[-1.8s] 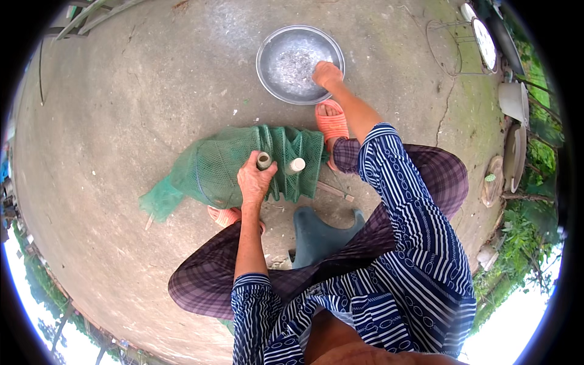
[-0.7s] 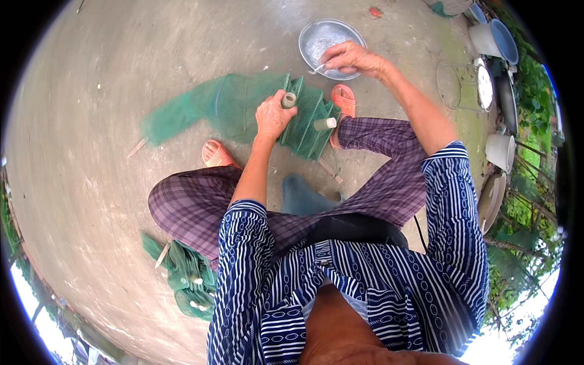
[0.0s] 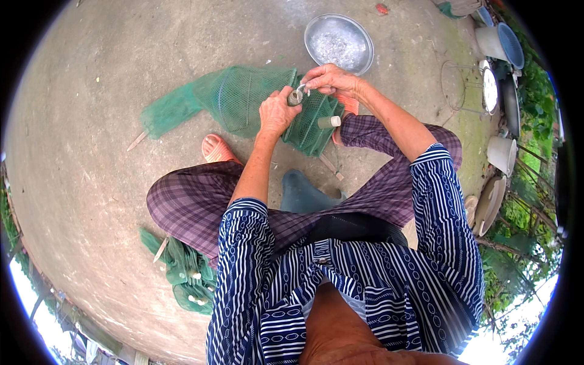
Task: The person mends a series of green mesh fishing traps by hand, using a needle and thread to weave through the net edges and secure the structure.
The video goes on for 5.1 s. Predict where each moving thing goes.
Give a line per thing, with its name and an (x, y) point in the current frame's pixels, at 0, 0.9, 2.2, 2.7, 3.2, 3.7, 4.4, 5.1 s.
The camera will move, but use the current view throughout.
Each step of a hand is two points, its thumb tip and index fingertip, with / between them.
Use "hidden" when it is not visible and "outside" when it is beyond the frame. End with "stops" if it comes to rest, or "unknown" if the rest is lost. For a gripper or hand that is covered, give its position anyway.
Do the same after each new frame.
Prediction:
left hand: (300, 106)/(290, 94) (299, 106)/(289, 94) (298, 106)/(290, 95) (299, 108)/(291, 94) (297, 109)/(289, 98) (297, 115)/(288, 106) stops
right hand: (309, 85)/(303, 83) (312, 82)/(306, 79) (310, 87)/(306, 85) (298, 89)/(298, 89) (306, 92)/(304, 89) (336, 56)/(336, 47) (341, 57)/(341, 55) (343, 61)/(347, 62)

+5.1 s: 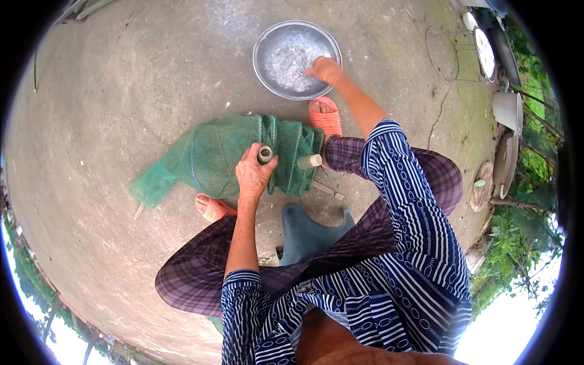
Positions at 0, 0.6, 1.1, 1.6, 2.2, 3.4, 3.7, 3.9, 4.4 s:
green mesh fishing trap: (234, 155) (233, 154) (233, 154) (238, 150) (240, 149) (245, 149) (243, 148) (244, 146) (260, 146)
left hand: (274, 157)/(262, 150) (274, 158)/(263, 151) (273, 151)/(261, 144) (282, 141)/(269, 129) (283, 143)/(273, 130) (289, 148)/(281, 132) (288, 145)/(279, 130) (290, 148)/(282, 133) (318, 164)/(315, 150)
right hand: (311, 68)/(316, 67) (306, 59)/(303, 48) (317, 55)/(319, 47) (280, 120)/(273, 118) (288, 140)/(271, 133) (286, 134)/(300, 129) (282, 147)/(285, 130) (286, 144)/(293, 134) (225, 133)/(237, 100)

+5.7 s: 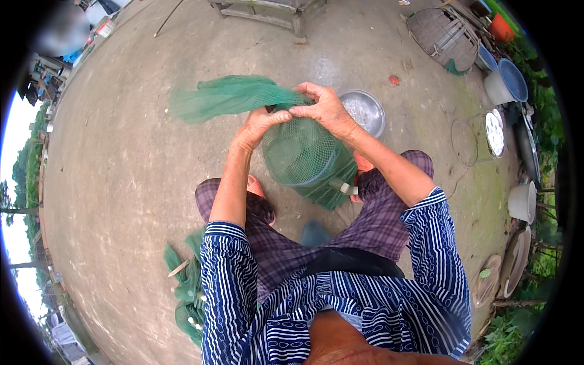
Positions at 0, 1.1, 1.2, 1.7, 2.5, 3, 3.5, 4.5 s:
green mesh fishing trap: (301, 151) (296, 142) (295, 144) (284, 150) (279, 148) (277, 150) (278, 145) (294, 138)
white bottle cap: (345, 188) (340, 177) (339, 178) (332, 175) (328, 176) (325, 174) (326, 169) (334, 164)
left hand: (292, 115)/(286, 97) (246, 95)/(256, 88) (239, 97)/(247, 91) (216, 104)/(227, 94) (210, 104)/(221, 90) (206, 106)/(214, 94) (217, 100)/(220, 96) (252, 98)/(254, 103)
right hand: (292, 114)/(290, 98) (341, 61)/(326, 67) (342, 60)/(329, 66) (326, 94)/(320, 98) (320, 160)/(321, 159) (317, 165)/(318, 165) (304, 151)/(307, 158) (324, 115)/(330, 122)

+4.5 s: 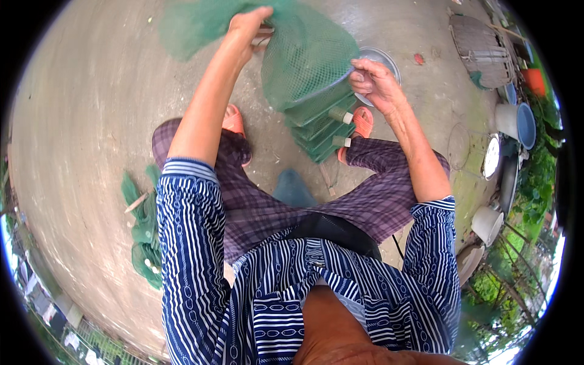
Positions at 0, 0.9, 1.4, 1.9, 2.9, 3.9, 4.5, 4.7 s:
green mesh fishing trap: (308, 73) (312, 87) (312, 77) (320, 78) (314, 82) (335, 92) (332, 91) (334, 87)
white bottle cap: (348, 118) (333, 97) (335, 102) (341, 105) (336, 103) (351, 112) stops
left hand: (270, 12)/(268, 20) (293, 41)/(291, 34) (291, 36)/(292, 25) (300, 34)/(300, 26) (289, 36)/(290, 29) (335, 49)/(335, 38) (332, 46)/(333, 44) (329, 40)/(330, 39)
right hand: (357, 61)/(360, 70) (356, 58)/(348, 64) (381, 55)/(370, 60) (444, 52)/(425, 51) (434, 41)/(428, 27) (362, 42)/(367, 24) (351, 49)/(351, 30) (357, 48)/(357, 37)

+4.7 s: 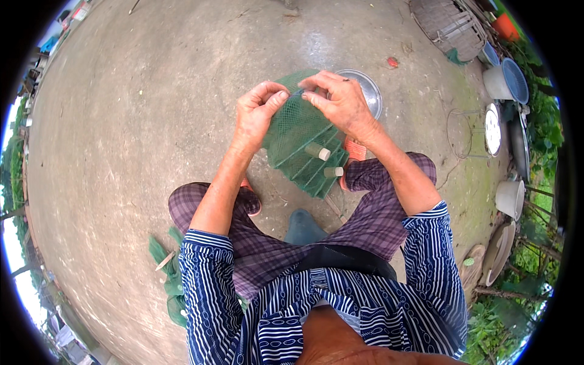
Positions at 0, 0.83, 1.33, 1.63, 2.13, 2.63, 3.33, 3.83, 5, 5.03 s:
left hand: (286, 94)/(287, 92) (290, 96)/(290, 94) (284, 94)/(287, 91) (286, 96)/(287, 95) (287, 105)/(287, 96) (275, 105)/(277, 95) (282, 108)/(283, 99) (288, 111)/(289, 102) (283, 110)/(284, 105) (283, 111)/(284, 105)
right hand: (309, 94)/(307, 83) (300, 97)/(300, 94) (305, 90)/(304, 90) (305, 96)/(304, 86) (312, 90)/(314, 88) (308, 101)/(308, 102) (303, 106)/(302, 104) (300, 105)/(301, 102) (295, 114)/(297, 111) (295, 113)/(297, 110)

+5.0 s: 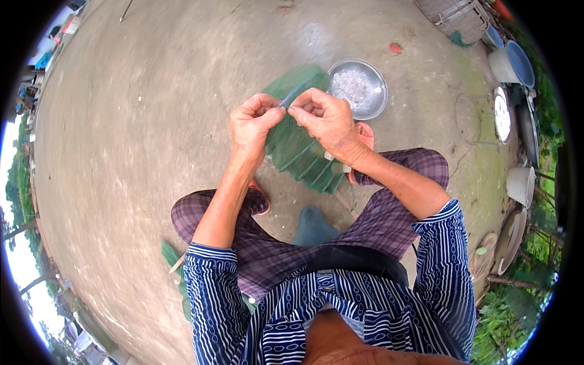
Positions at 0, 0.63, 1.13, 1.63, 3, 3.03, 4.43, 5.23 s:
left hand: (280, 111)/(280, 105) (285, 115)/(283, 107) (289, 113)/(285, 111) (289, 114)/(288, 110) (287, 116)/(288, 104) (287, 116)/(289, 104) (291, 118)/(291, 115) (285, 118)/(287, 113)
right hand: (292, 113)/(295, 109) (295, 111)/(298, 108) (299, 107)/(299, 110) (297, 108)/(296, 110) (298, 108)/(296, 117) (298, 108)/(297, 117) (303, 110)/(304, 118) (299, 113)/(303, 120)

